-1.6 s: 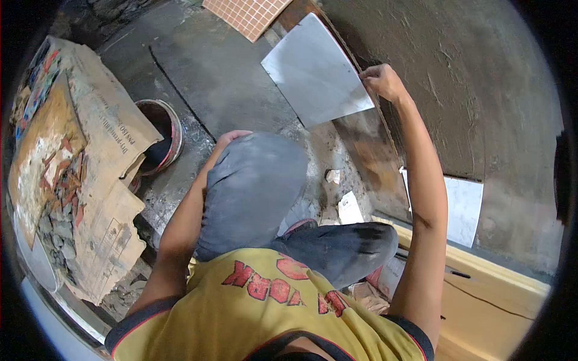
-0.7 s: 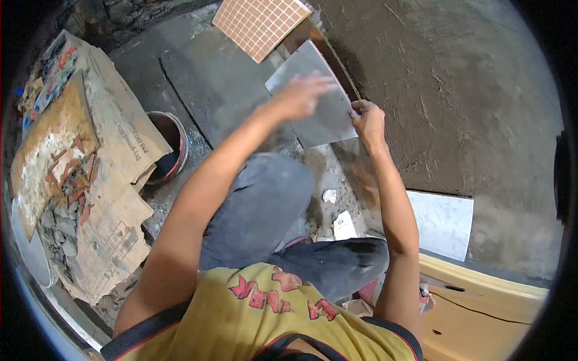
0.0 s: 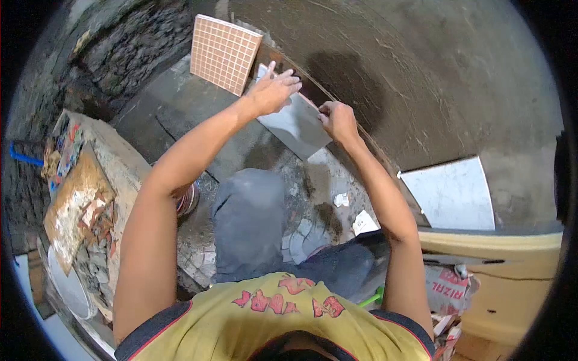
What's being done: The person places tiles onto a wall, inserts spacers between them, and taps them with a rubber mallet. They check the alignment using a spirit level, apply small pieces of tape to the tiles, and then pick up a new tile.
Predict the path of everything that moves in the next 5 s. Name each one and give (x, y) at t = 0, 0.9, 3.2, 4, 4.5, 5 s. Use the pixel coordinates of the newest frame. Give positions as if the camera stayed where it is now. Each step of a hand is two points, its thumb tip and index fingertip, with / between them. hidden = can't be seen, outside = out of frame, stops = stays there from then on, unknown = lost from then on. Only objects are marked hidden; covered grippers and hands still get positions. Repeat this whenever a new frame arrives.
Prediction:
white marble-pattern tile: (296, 119) (303, 121) (415, 126) stops
left hand: (284, 101)/(297, 81) (293, 95)/(298, 87) (389, 123)/(377, 125) (394, 129)/(384, 129) stops
right hand: (321, 115)/(322, 111) (313, 177)/(313, 180) (456, 105)/(455, 94) (453, 104)/(454, 100) stops

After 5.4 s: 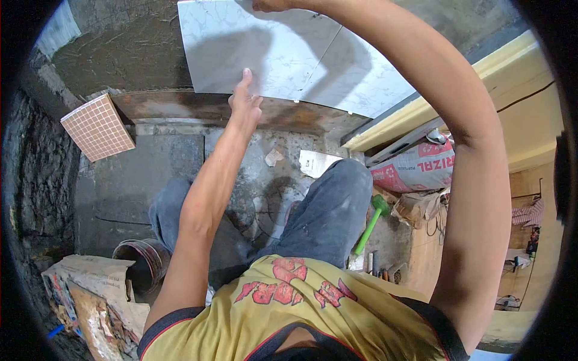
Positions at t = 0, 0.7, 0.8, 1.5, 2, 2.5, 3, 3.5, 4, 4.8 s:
white marble-pattern tile: (253, 50) (247, 48) (246, 48) (237, 48) (236, 46) (239, 56) (235, 53) (237, 50) (240, 51) (229, 50)

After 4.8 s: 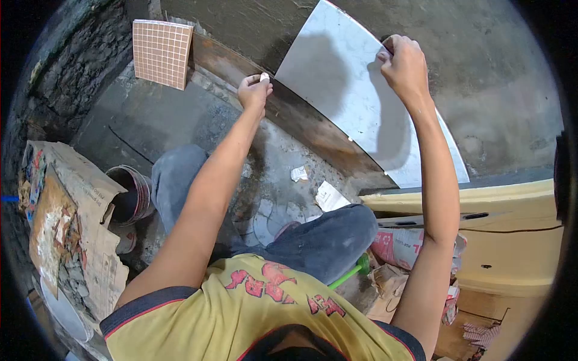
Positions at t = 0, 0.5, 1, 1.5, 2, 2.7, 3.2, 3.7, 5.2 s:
left hand: (267, 77)/(263, 77) (270, 80)/(267, 78) (268, 77)/(261, 77) (272, 79)/(266, 78) (271, 79)/(266, 79) (274, 78)/(270, 76) (270, 76)/(266, 75) (272, 77)/(268, 75) (328, 91)/(305, 52)

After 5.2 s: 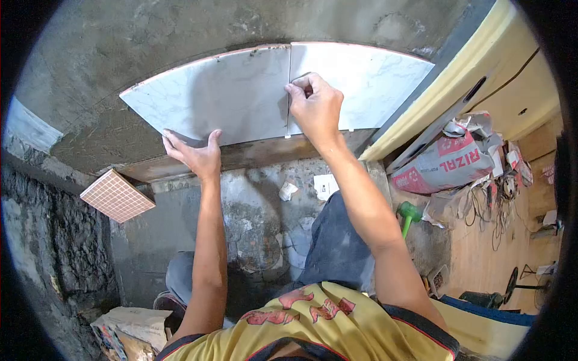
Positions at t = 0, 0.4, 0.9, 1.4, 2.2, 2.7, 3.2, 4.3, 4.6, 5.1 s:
green rubber mallet: (408, 219) (408, 219) (405, 228) (412, 208) (263, 157) (263, 127) (232, 144) (221, 161) (244, 133) (271, 154)
left hand: (218, 130)/(165, 131) (238, 129)/(175, 129) (255, 124)/(195, 125) (253, 127)/(197, 125) (247, 126)/(199, 126) (247, 123)/(198, 122) (245, 124)/(211, 118) (238, 123)/(211, 121) (235, 125)/(190, 126) (223, 130)/(173, 129)
right hand: (291, 86)/(298, 90) (291, 85)/(299, 88) (409, 209)/(415, 209) (409, 226)/(416, 225) (292, 163)/(306, 149) (293, 140)/(310, 127) (277, 146)/(292, 129) (268, 158)/(283, 135) (287, 139)/(306, 123) (300, 164)/(314, 151)

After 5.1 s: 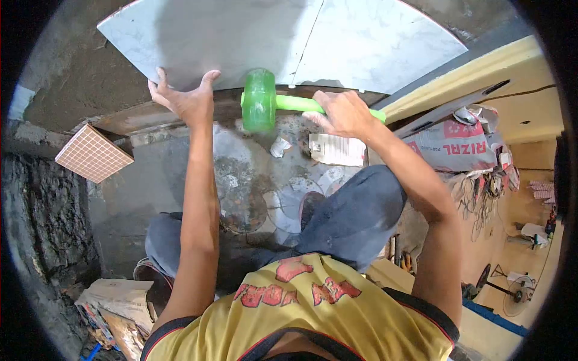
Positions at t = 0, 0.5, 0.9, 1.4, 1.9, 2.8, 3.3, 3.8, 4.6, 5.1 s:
green rubber mallet: (278, 102) (281, 83) (261, 83) (284, 112) (280, 143) (250, 82) (233, 77) (256, 98) (302, 151) (297, 111)
left hand: (220, 71)/(158, 68) (215, 70)/(157, 66) (210, 72)/(157, 68) (224, 23)/(202, 2) (320, 1)/outside (249, 55)/(183, 54) (258, 51)/(202, 41) (253, 57)/(188, 54) outside outside
right hand: (308, 119)/(324, 107) (306, 105)/(326, 91) (291, 95)/(313, 82) (318, 117)/(335, 104) (312, 146)/(324, 126) (313, 94)/(333, 82) (298, 92)/(323, 69) (314, 108)/(336, 92) (335, 152)/(337, 138) (324, 120)/(329, 103)

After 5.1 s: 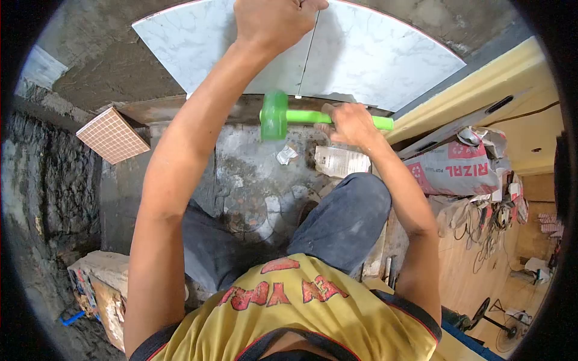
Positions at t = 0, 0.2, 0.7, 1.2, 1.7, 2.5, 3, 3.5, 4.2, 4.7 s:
green rubber mallet: (291, 116) (286, 117) (331, 150) (371, 181) (363, 168) stops
silver spirit level: (453, 124) (453, 124) (453, 124) (453, 124) (461, 129) (49, 113) (160, 105) (247, 98) (254, 78) (262, 71)
left hand: outside outside (178, 73)/(175, 69) (185, 110)/(176, 123) (189, 112)/(190, 107) (147, 110)/(138, 61) (113, 95)/(125, 92) (182, 105)/(188, 105) (198, 98)/(202, 96) (204, 100)/(202, 97)
right hand: (322, 129)/(329, 114) (318, 129)/(326, 113) (349, 174)/(352, 169) (373, 197)/(379, 190) (425, 132)/(432, 132) (242, 132)/(232, 87) (339, 125)/(354, 94) (413, 146)/(400, 130) (378, 107)/(372, 107) (379, 107)/(372, 104)

